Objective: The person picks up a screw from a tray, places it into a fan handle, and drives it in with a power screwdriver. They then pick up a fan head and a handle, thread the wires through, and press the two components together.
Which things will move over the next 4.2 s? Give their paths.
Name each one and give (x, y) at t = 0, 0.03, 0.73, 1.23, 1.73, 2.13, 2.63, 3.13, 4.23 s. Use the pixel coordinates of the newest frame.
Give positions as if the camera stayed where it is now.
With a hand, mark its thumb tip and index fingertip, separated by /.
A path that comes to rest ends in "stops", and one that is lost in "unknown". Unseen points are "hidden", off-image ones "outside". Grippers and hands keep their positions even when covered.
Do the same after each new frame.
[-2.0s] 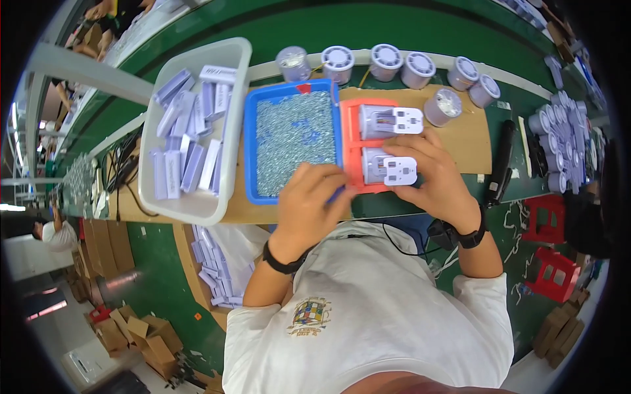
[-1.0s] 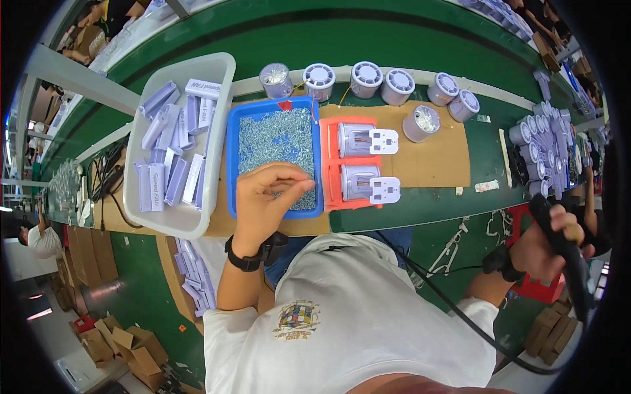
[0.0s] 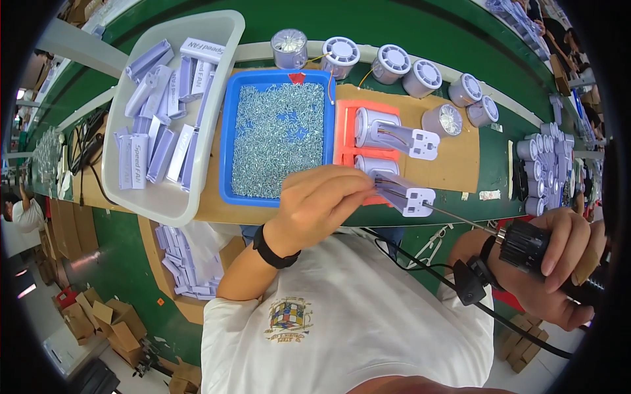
black power screwdriver: (550, 259) (550, 256) (548, 253) (536, 263) (533, 259) (525, 243) (554, 267) (544, 265) (542, 267)
left hand: (361, 186)/(360, 181) (366, 188)/(364, 182) (373, 196)/(372, 188) (367, 193)/(375, 172) (365, 193)/(372, 172) (364, 193)/(370, 171) (332, 178)/(332, 160) (303, 181)/(298, 177) (356, 187)/(359, 180)

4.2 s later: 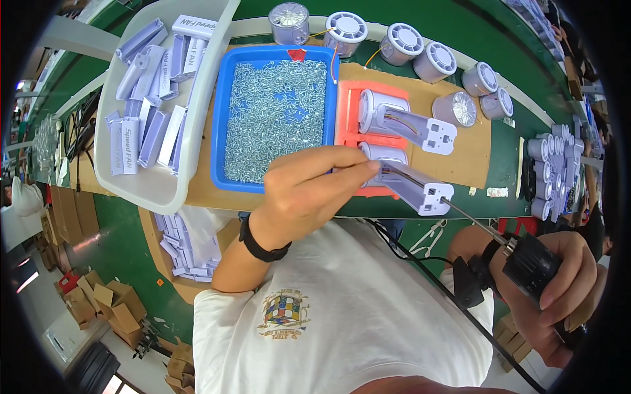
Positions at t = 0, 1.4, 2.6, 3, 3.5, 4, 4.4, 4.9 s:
black power screwdriver: (548, 284) (548, 269) (533, 284) (529, 283) (527, 274) (544, 309) (540, 295) (535, 285)
left hand: (362, 176)/(365, 168) (375, 186)/(384, 175) (376, 196)/(380, 171) (375, 196)/(378, 171) (375, 195)/(379, 170) (297, 172)/(296, 163) (311, 165)/(312, 160) (355, 181)/(362, 171)

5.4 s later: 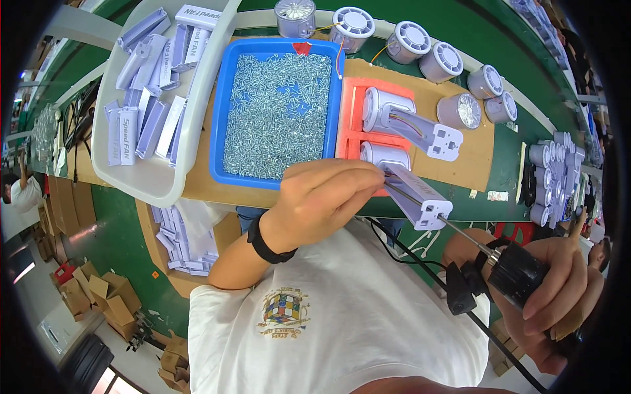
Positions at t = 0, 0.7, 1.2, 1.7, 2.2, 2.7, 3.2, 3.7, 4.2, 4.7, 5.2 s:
black power screwdriver: (533, 291) (531, 295) (543, 284) (547, 284) (548, 284) (536, 290) (544, 293) (540, 293) stops
left hand: (373, 185)/(375, 178) (369, 187)/(389, 161) (368, 187)/(380, 175) (370, 184)/(379, 173) (368, 184)/(375, 173) (369, 190)/(374, 177) (362, 185)/(372, 174) (360, 184)/(376, 171) (353, 181)/(362, 164) (295, 159)/(293, 152) (293, 164)/(290, 157)

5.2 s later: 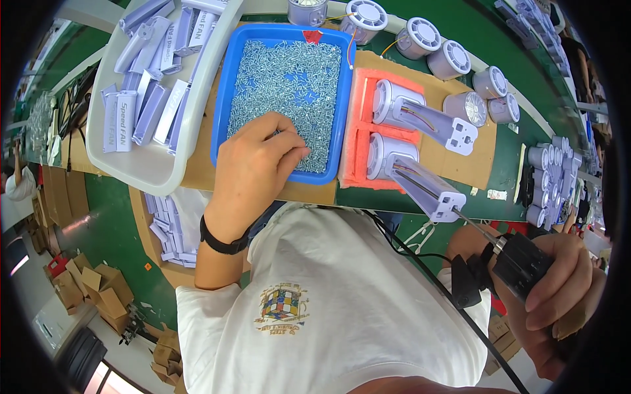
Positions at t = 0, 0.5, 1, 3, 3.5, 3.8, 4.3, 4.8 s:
black power screwdriver: (538, 286) (540, 280) (539, 279) (543, 286) (566, 289) (575, 290) (573, 243) (572, 226)
left hand: (299, 153)/(296, 146) (368, 169)/(380, 162) (374, 177)/(385, 166) (374, 176)/(381, 164) (296, 140)/(295, 135) (291, 141)/(289, 141) (324, 133)/(321, 124) (391, 135)/(395, 124)

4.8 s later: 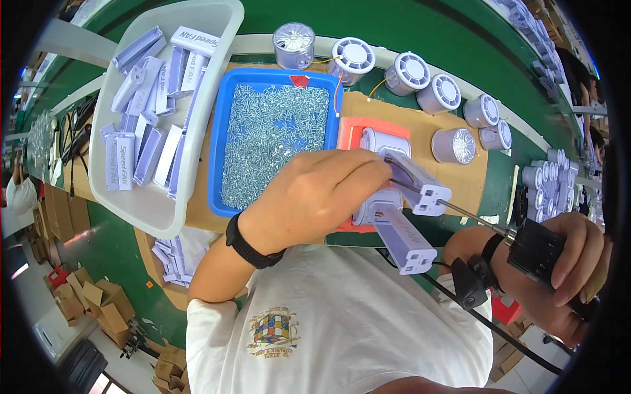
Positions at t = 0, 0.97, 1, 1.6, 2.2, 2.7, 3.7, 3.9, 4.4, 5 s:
black power screwdriver: (555, 264) (556, 257) (555, 256) (551, 270) (539, 282) (536, 277) (544, 289) (542, 290) (553, 261) (551, 260)
left hand: (376, 184)/(379, 176) (372, 191)/(374, 180) (373, 191)/(374, 180) (371, 181)/(377, 160) (366, 176)/(383, 152) (365, 175)/(382, 153) (293, 183)/(295, 177) (297, 174)/(295, 174) (376, 149)/(375, 166) (380, 146)/(382, 158)

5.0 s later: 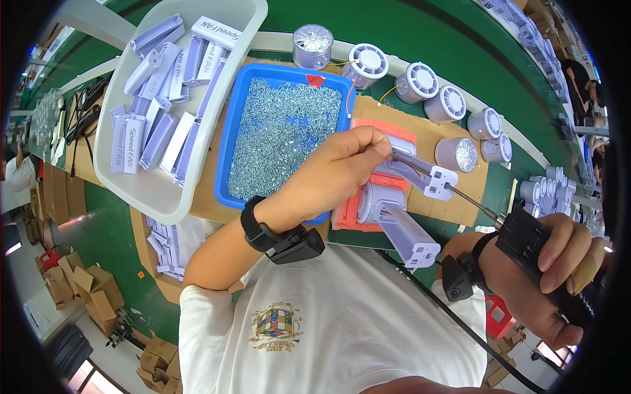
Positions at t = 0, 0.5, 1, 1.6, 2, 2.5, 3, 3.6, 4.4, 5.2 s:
black power screwdriver: (546, 261) (544, 261) (533, 263) (537, 247) (545, 284) (542, 283) (542, 282) (541, 280) (538, 281) (547, 260)
left hand: (387, 147)/(388, 159) (385, 150)/(392, 154) (381, 164)/(398, 135) (382, 163)/(397, 136) (306, 184)/(308, 172) (310, 182)/(307, 179) (313, 183)/(311, 182) (309, 183)/(309, 184) (308, 179)/(312, 173) (379, 167)/(384, 161)

